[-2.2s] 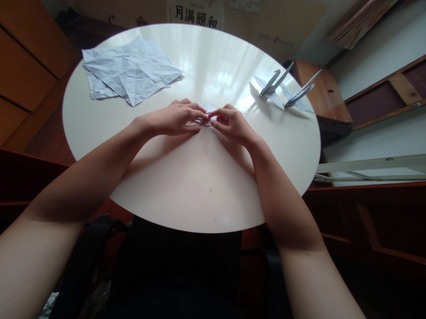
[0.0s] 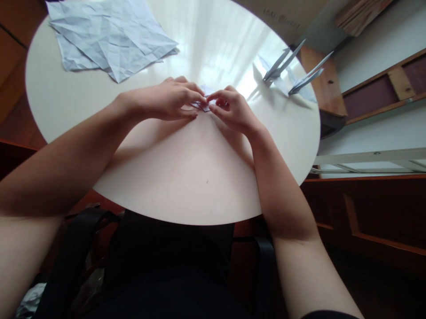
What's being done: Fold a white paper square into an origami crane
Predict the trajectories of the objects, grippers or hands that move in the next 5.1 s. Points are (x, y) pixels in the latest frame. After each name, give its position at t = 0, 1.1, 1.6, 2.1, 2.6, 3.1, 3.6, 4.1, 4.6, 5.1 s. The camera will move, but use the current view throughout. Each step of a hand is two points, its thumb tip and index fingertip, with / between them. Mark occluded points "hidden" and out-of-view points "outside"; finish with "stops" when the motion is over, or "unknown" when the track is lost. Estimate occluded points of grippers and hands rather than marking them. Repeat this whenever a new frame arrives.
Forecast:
left hand: (206, 114)/(208, 110) (197, 114)/(208, 107) stops

